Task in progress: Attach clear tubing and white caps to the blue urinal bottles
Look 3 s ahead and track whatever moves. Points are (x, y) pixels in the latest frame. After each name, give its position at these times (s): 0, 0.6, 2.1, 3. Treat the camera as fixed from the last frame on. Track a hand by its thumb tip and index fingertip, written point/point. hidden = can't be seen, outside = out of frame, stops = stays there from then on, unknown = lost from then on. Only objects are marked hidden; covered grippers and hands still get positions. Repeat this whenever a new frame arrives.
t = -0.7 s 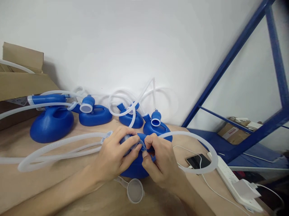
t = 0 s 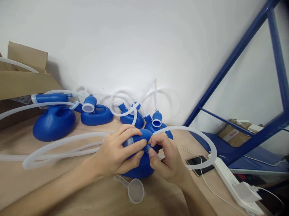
left hand: (138, 147)/(145, 143) (119, 134)/(132, 133) (116, 145)/(125, 130) (112, 152)/(134, 132)
right hand: (150, 148)/(151, 148) (152, 139)/(153, 119) (142, 155)/(143, 148) (136, 154)/(135, 147)

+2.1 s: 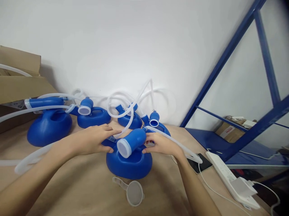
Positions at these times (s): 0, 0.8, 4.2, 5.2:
blue urinal bottle with clear tubing: (130, 158) (132, 159) (184, 137) (184, 137)
blue urinal bottle with clear tubing: (157, 128) (157, 128) (150, 143) (147, 165)
translucent white cap with strap: (135, 193) (135, 193) (128, 169) (135, 137)
left hand: (113, 146)/(122, 131) (110, 153)/(130, 132) (121, 176)/(137, 162) (136, 147)/(134, 131)
right hand: (140, 155)/(141, 148) (134, 155)/(133, 148) (155, 139)/(152, 135) (139, 142)/(140, 127)

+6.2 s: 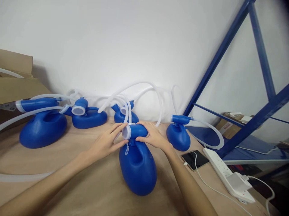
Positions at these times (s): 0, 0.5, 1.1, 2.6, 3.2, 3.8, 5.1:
blue urinal bottle with clear tubing: (138, 164) (137, 162) (134, 160) (127, 160) (126, 161) (125, 160) (124, 161)
translucent white cap with strap: (126, 132) (128, 128) (129, 124) (123, 125) stops
left hand: (127, 140)/(129, 124) (130, 143)/(128, 144) (127, 136)/(127, 139) (123, 133)/(123, 138) (120, 132)/(118, 134) (121, 133)/(121, 134) (124, 135)/(121, 134)
right hand: (134, 139)/(136, 124) (135, 134)/(138, 122) (136, 130)/(139, 121) (133, 135)/(136, 120) stops

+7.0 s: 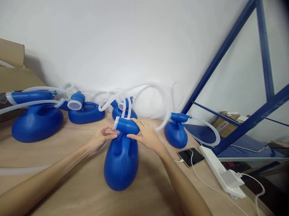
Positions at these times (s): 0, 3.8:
blue urinal bottle with clear tubing: (121, 160) (151, 129)
translucent white cap with strap: (116, 123) (147, 113)
right hand: (127, 135)/(131, 118) (142, 124)/(143, 117)

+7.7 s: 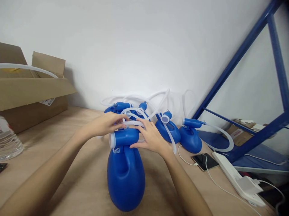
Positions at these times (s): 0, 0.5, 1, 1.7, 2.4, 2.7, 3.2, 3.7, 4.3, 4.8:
blue urinal bottle with clear tubing: (126, 174) (127, 179) (125, 181) (136, 166) (141, 162) (142, 163) (140, 165) (139, 165) (140, 163) (136, 167)
translucent white cap with strap: (112, 141) (109, 150) (107, 153) (124, 135) (126, 136) (126, 138) (119, 141) (120, 160) (120, 158) (109, 153)
left hand: (127, 123)/(128, 122) (122, 111)/(123, 107) (120, 118)/(119, 106) (127, 140)/(123, 129) (130, 142)/(122, 130) (130, 143)/(121, 132) (121, 146)/(116, 137) (129, 156)/(130, 150) (136, 145)/(130, 144) (121, 139)/(117, 136)
right hand: (130, 148)/(131, 126) (128, 153)/(127, 131) (128, 156)/(129, 134) (138, 142)/(142, 127) (140, 142)/(142, 126) (137, 144)/(142, 127) (136, 142)/(140, 127) (136, 141)/(139, 128) (138, 138)/(141, 128) (133, 142)/(137, 129)

